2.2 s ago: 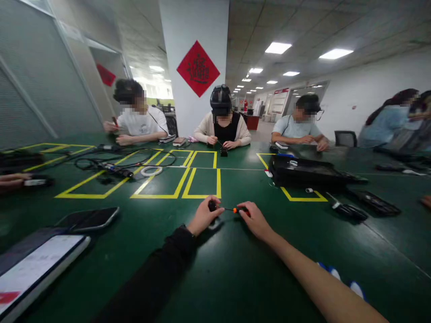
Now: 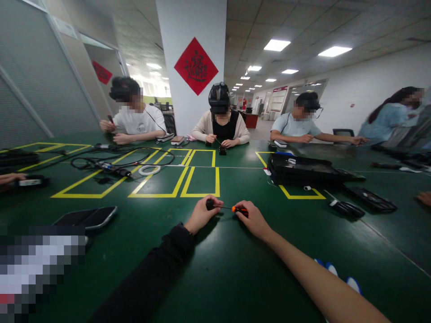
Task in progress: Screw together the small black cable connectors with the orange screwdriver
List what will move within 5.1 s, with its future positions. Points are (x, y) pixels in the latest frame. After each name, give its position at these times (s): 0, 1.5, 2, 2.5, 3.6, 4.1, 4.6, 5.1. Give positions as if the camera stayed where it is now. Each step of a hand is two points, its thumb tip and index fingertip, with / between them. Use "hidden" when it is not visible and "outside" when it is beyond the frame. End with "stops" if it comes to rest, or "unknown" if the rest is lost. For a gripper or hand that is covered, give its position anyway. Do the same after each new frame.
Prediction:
left hand: (220, 209)/(219, 205) (220, 209)/(219, 205) (218, 209)/(219, 205) (218, 208)/(219, 205) (221, 205)/(219, 204) (219, 200)/(218, 204) stops

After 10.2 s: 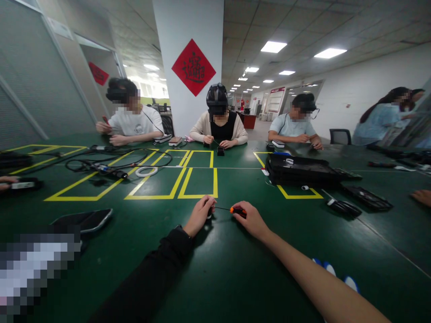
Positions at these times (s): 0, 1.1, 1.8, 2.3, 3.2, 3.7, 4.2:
orange and black screwdriver: (234, 210) (235, 209) (237, 209) (237, 213) (239, 216) stops
small black cable connector: (209, 214) (208, 212) (213, 208) (215, 208) (218, 219) (233, 199) (333, 212)
left hand: (214, 199)/(217, 204) (213, 198)/(214, 202) (220, 210)/(219, 208) (222, 210)/(222, 207) (210, 198)/(221, 199) (211, 200)/(210, 200) (219, 211)/(215, 212)
right hand: (235, 214)/(233, 209) (236, 214)/(234, 210) (237, 212)/(237, 210) (236, 216)/(237, 211) (226, 224)/(223, 214) (235, 204)/(232, 195) (329, 216)/(333, 212)

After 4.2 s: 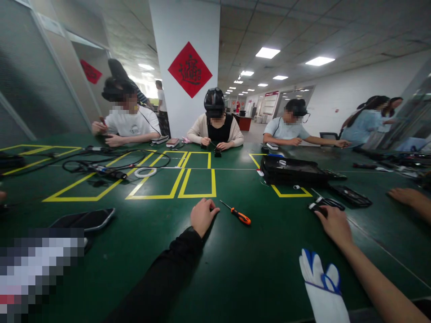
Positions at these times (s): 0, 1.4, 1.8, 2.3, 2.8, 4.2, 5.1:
bunch of black cable connectors: (332, 204) (332, 204) (332, 204) (332, 204) (326, 204) (274, 198) (163, 195)
left hand: (218, 209)/(214, 210) (218, 201)/(217, 198) (224, 203)/(224, 201) (232, 217)/(231, 219) (231, 217)/(230, 221) (233, 220)/(231, 221) (205, 209)/(209, 220)
right hand: (316, 211)/(320, 208) (222, 203)/(219, 190) (235, 203)/(234, 204) (339, 210)/(338, 208) (334, 211)/(332, 209) (274, 199)/(270, 192) (159, 198)/(157, 190)

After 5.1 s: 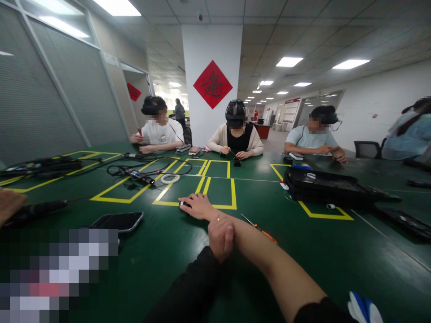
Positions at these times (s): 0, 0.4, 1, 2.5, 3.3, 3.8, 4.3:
orange and black screwdriver: (261, 231) (261, 231) hidden (260, 222) stops
left hand: (229, 225)/(232, 237) (196, 205)/(205, 211) (195, 207)/(187, 204) (240, 211)/(236, 206) stops
right hand: (183, 207)/(181, 199) (182, 201)/(178, 195) (244, 218)/(248, 212) (262, 225)/(260, 222) stops

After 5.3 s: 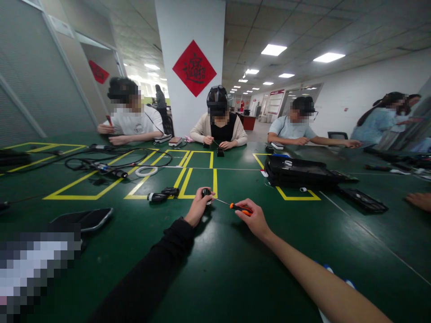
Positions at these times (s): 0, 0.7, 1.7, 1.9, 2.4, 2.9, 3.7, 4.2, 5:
small black cable connector: (207, 195) (208, 199) (206, 202) stops
left hand: (211, 195)/(211, 189) (215, 202)/(216, 192) (213, 198)/(213, 199) (213, 199)/(213, 199) (215, 200)/(215, 200) (214, 200)/(214, 200) (215, 200)/(215, 200) (214, 200)/(214, 199) (205, 194)/(212, 198)
right hand: (239, 211)/(237, 207) (237, 211)/(234, 209) (239, 205)/(235, 205) (238, 207)/(237, 204) (239, 208)/(239, 204) (239, 207)/(235, 204) (245, 198)/(236, 201) (242, 201)/(234, 203) (235, 209)/(232, 208)

